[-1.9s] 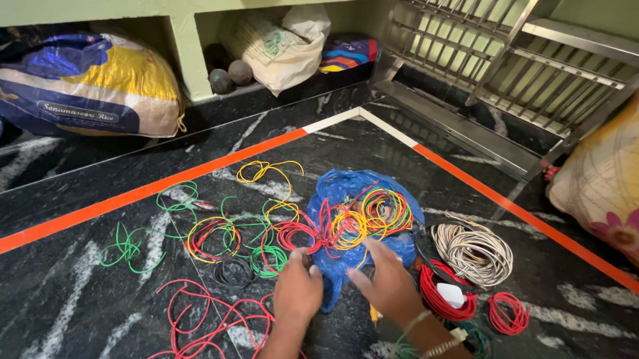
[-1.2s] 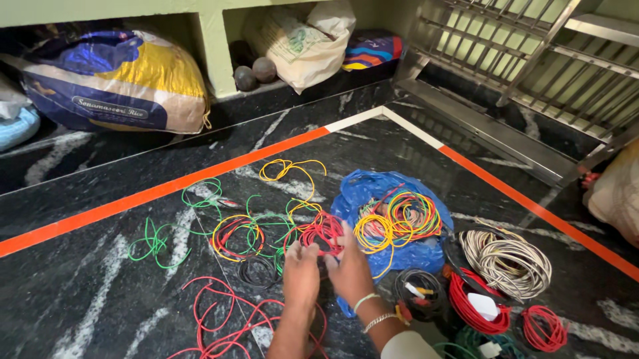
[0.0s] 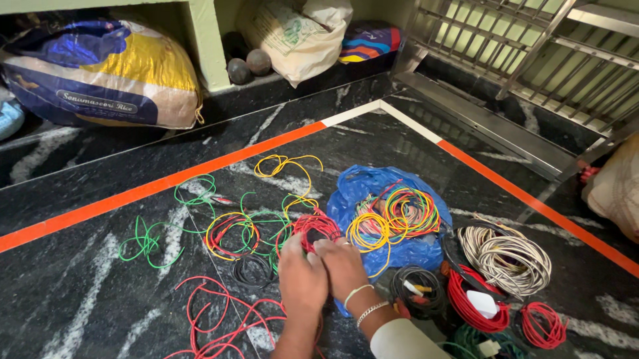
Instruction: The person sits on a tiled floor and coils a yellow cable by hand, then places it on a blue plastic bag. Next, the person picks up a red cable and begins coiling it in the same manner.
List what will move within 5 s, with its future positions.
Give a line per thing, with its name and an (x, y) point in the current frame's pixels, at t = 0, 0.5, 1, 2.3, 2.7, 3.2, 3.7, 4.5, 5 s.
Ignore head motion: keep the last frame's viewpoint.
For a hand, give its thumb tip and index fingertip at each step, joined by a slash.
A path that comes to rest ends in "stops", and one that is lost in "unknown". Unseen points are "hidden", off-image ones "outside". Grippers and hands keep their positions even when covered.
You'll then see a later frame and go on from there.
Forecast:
yellow coiled cable: (369, 232) (369, 232) (365, 235) (412, 314) (409, 330) (421, 333) (412, 329) (401, 314) (413, 328)
left hand: (312, 251)/(299, 233) (335, 256)/(320, 239) (343, 254)/(329, 235) (418, 293)/(408, 313) (390, 293)/(387, 326) (393, 293)/(392, 325) (395, 297)/(395, 325) (398, 311)/(391, 319) (427, 342)/(418, 333)
right hand: (319, 258)/(317, 249) (405, 222)/(400, 217) (379, 227)/(381, 208) (456, 282)/(437, 262) (440, 304)/(419, 305) (456, 288)/(420, 304) (442, 331)/(442, 337) (419, 327)/(434, 319) (424, 346)/(437, 314)

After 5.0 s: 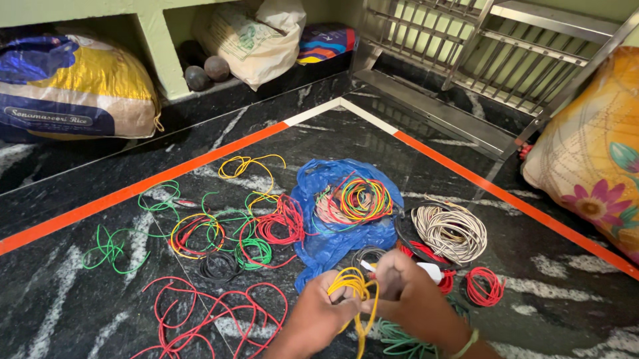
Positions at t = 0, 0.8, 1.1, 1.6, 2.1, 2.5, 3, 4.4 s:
yellow coiled cable: (353, 294) (366, 314) (356, 315) (355, 306) (349, 304) (350, 303) (351, 297) (358, 320)
left hand: (365, 305)/(358, 299) (366, 312)/(357, 311) (345, 281)/(345, 305) (338, 273)/(336, 298) (335, 272)/(340, 294) (335, 273)/(337, 294) (352, 291)/(352, 294) (352, 315)/(359, 299)
right hand: (365, 310)/(376, 281) (381, 309)/(375, 304) (402, 249)/(402, 244) (384, 280)/(384, 279) (385, 281)/(393, 283) (366, 306)/(378, 300) (362, 294)/(373, 291) (372, 282)/(360, 275)

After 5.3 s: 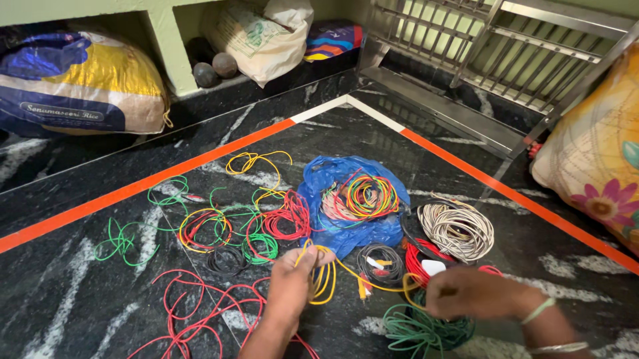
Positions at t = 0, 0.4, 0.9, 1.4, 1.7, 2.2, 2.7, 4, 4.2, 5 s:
yellow coiled cable: (318, 273) (336, 286) (301, 248) (317, 261) (291, 256) (272, 246) (299, 261) (285, 254) (287, 267) (343, 306)
left hand: (311, 249)/(325, 257) (333, 260)/(349, 270) (318, 249)/(320, 234) (348, 278)/(337, 272) (326, 259)/(316, 260) (311, 246)/(298, 248) (325, 269)/(319, 281) (266, 223)/(270, 240) (275, 228)/(264, 257) (339, 270)/(339, 304)
right hand: (432, 313)/(436, 313) (335, 306)/(326, 289) (328, 335)/(327, 314) (359, 328)/(363, 320) (347, 334)/(342, 323) (358, 347)/(353, 328) (384, 351)/(347, 316) (341, 312)/(345, 334) (344, 303)/(342, 312) (347, 298)/(334, 281)

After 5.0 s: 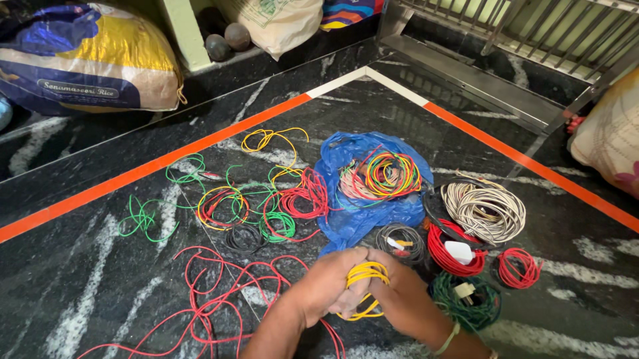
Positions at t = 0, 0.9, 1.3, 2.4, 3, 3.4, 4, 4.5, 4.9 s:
yellow coiled cable: (364, 286) (370, 287) (370, 279) (326, 242) (359, 262) (371, 280) (368, 281) (363, 267) (364, 276)
left hand: (360, 250)/(361, 284) (371, 247)/(359, 288) (357, 235)/(347, 269) (325, 213)/(333, 222) (365, 250)/(361, 270) (370, 250)/(372, 279) (356, 237)/(366, 264) (346, 232)/(344, 263) (348, 237)/(345, 274)
right hand: (368, 279)/(354, 261) (374, 272)/(364, 267) (372, 267)/(365, 266) (363, 267)/(366, 279) (387, 277)/(362, 282) (392, 249)/(387, 250) (381, 254)/(376, 248) (369, 273)/(367, 259) (369, 270)/(371, 260)

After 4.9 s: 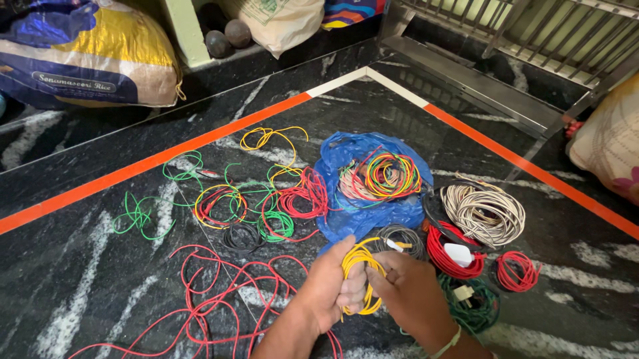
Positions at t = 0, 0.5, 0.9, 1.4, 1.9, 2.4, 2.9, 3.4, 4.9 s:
left hand: (348, 238)/(344, 276) (352, 239)/(356, 267) (360, 243)/(367, 277) (344, 227)/(339, 259) (344, 232)/(349, 260) (350, 237)/(357, 257) (356, 240)/(356, 261) (370, 253)/(363, 267) (363, 247)/(360, 266)
right hand: (369, 272)/(371, 262) (386, 263)/(391, 236) (394, 262)/(385, 244) (382, 264)/(371, 251) (368, 265)/(372, 259) (378, 260)/(377, 257) (373, 281)/(378, 274) (395, 275)/(398, 276) (375, 280)/(373, 244)

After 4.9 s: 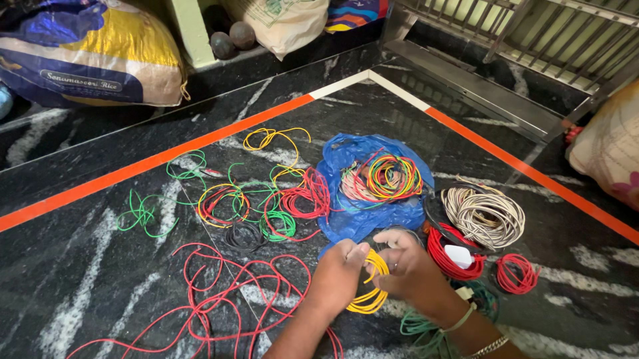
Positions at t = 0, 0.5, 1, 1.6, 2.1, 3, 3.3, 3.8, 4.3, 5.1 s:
left hand: (365, 246)/(361, 265) (354, 244)/(362, 258) (359, 255)/(365, 252) (364, 261)/(368, 255) (361, 255)/(365, 256) (370, 257)/(370, 261) (375, 264)/(371, 265) (373, 261)/(368, 265) (378, 269)/(370, 263) (375, 261)/(365, 252)
right hand: (376, 279)/(374, 243) (372, 272)/(372, 270) (367, 276)/(373, 275) (376, 271)/(377, 271) (373, 266)/(377, 255) (380, 264)/(375, 260) (385, 264)/(380, 255) (388, 258)/(379, 257) (388, 257)/(383, 256) (389, 255)/(387, 252)

